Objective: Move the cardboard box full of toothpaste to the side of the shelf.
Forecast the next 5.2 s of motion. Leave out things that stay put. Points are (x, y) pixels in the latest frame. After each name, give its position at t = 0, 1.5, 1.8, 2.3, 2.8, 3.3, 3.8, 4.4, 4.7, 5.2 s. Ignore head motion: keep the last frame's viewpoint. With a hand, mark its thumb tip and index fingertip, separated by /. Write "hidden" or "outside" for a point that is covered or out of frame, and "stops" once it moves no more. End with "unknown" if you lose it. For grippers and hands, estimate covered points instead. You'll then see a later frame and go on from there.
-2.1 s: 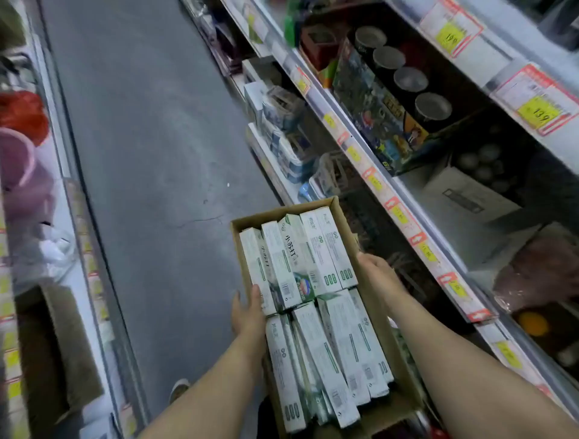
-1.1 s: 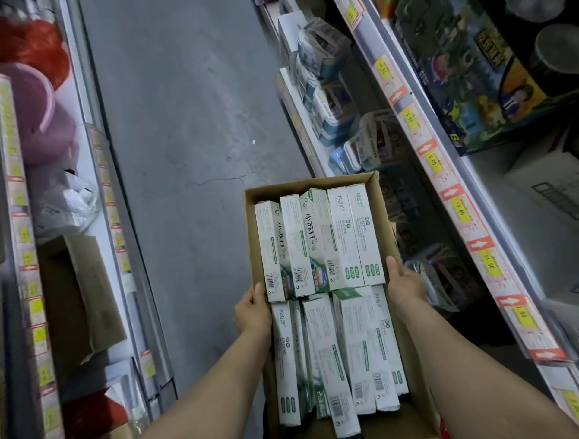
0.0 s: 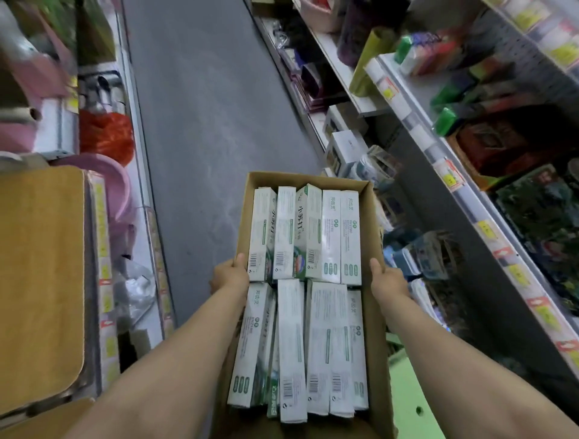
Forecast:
open cardboard box of toothpaste: (306, 303) (229, 10) outside outside outside outside outside (219, 3) outside (225, 1)
left hand: (240, 253)/(245, 265) outside outside outside outside outside outside outside outside outside
right hand: (374, 258)/(377, 271) outside outside outside outside outside outside outside outside outside

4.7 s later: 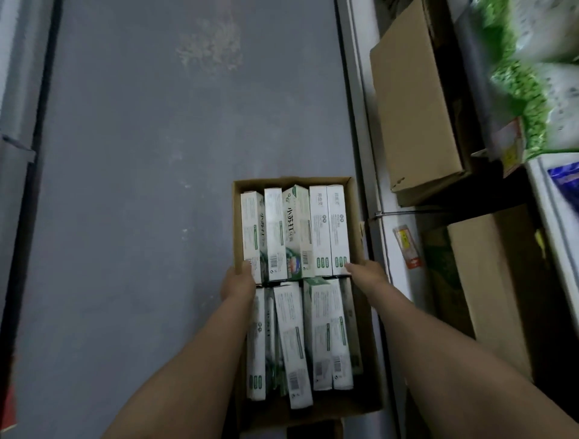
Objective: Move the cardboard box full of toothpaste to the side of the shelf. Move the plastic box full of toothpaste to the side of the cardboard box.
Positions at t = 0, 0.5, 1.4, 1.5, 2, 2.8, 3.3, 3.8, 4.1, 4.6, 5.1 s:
open cardboard box of toothpaste: (303, 294) (317, 329) stops
left hand: (244, 261)/(245, 270) (441, 15)/(389, 48) unknown
right hand: (346, 265)/(355, 269) outside unknown

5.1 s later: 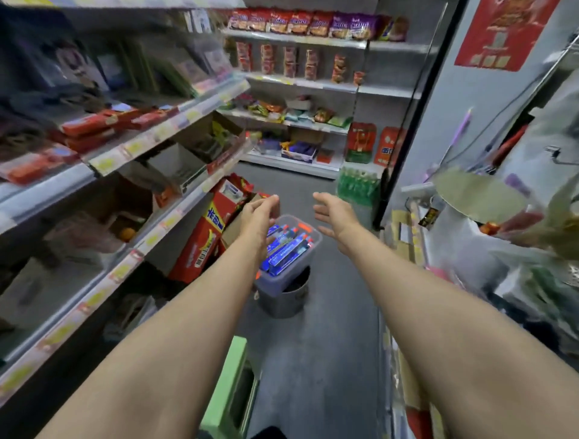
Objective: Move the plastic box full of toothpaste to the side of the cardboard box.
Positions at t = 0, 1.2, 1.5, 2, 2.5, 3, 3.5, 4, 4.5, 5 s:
clear plastic box of blue toothpaste: (285, 252) (285, 252) (285, 252) (284, 251) (287, 252) (281, 272) (268, 344) outside outside hidden
left hand: (277, 196)/(273, 200) (227, 183)/(229, 189) (262, 232)/(271, 245) (279, 248)/(285, 258) (280, 253)/(288, 267) (275, 286)/(285, 302) (258, 382)/(267, 403) outside unknown
right hand: (313, 197)/(312, 201) (237, 169)/(237, 174) (248, 200)/(251, 203) (254, 233)/(250, 234) (258, 238)/(254, 241) (253, 261)/(250, 257) (224, 347)/(209, 341) outside unknown

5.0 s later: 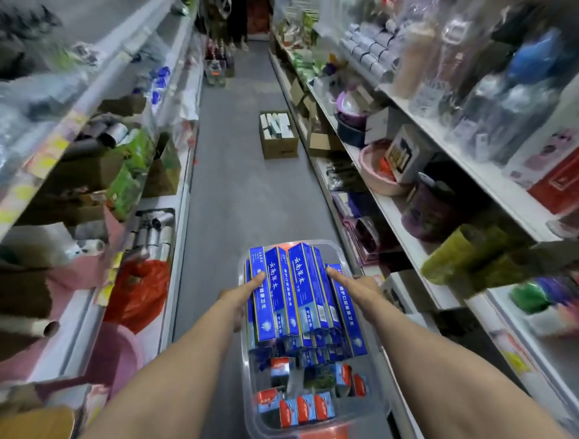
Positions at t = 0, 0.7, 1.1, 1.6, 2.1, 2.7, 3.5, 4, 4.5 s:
clear plastic box of blue toothpaste: (309, 339) (278, 162) (280, 128) (287, 108) (286, 123) (285, 152) stops
left hand: (273, 274)/(262, 290) (255, 127)/(253, 144) (261, 98)/(260, 110) (272, 86)/(271, 95) (274, 102)/(271, 110) (275, 131)/(271, 139) (276, 134)/(274, 139) (275, 81)/(274, 86) (265, 55)/(263, 57)
right hand: (323, 266)/(342, 285) (284, 120)/(299, 141) (287, 92)/(293, 113) (294, 79)/(298, 90) (294, 97)/(299, 110) (293, 130)/(299, 137) (293, 133)/(299, 139) (288, 85)/(289, 90) (271, 57)/(273, 62)

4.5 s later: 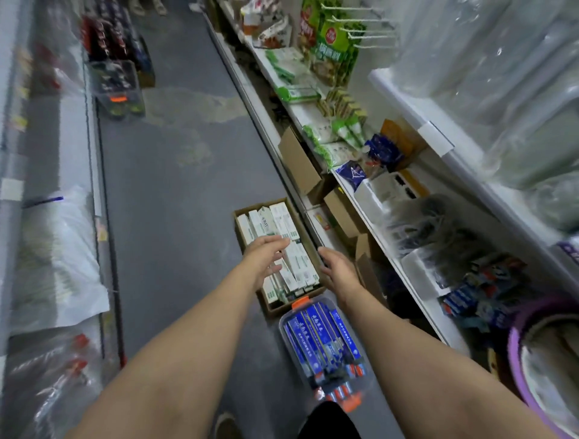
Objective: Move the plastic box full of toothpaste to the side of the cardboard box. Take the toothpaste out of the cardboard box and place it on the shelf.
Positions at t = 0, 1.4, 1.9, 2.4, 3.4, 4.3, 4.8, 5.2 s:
white and green toothpaste carton: (282, 267) (282, 267) (282, 266) (290, 263) (313, 278) (336, 231) (384, 119) outside
white and green toothpaste carton: (294, 263) (294, 263) (294, 263) (294, 263) (293, 263) (305, 219) (329, 120) outside
left hand: (291, 241)/(284, 240) (282, 211)/(279, 213) (277, 246)/(270, 245) (286, 237)/(284, 239) (282, 253)/(292, 242) (305, 204)/(299, 200) (329, 85)/(325, 95) outside
right hand: (316, 251)/(316, 252) (304, 244)/(303, 249) (294, 276)/(300, 289) (291, 278)/(301, 280) (305, 286)/(299, 296) (323, 247)/(319, 254) (361, 138)/(364, 152) outside/(436, 5)

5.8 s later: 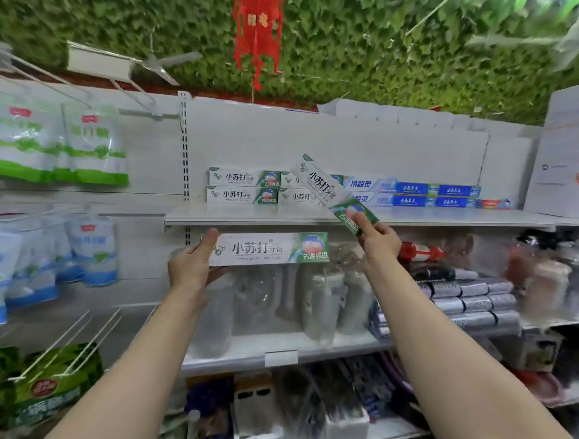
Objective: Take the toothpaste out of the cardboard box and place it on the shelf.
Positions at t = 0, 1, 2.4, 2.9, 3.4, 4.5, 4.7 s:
white and green toothpaste carton: (335, 195) (352, 206) (344, 205) (345, 207) (340, 178) (253, 205) (251, 203)
white and green toothpaste carton: (267, 248) (292, 192) (254, 202) (254, 202) (254, 201) hidden hidden
left hand: (218, 230)/(221, 242) (254, 173)/(243, 185) (316, 193)/(315, 194) (333, 202)/(331, 205) (307, 199)/(294, 195) (237, 207)/(231, 204) (239, 206)/(231, 203)
right hand: (351, 210)/(363, 224) (329, 191)/(336, 177) (351, 192)/(354, 187) (372, 206)/(379, 195) (365, 196)/(375, 187) (293, 196)/(304, 182) (283, 201)/(287, 191)

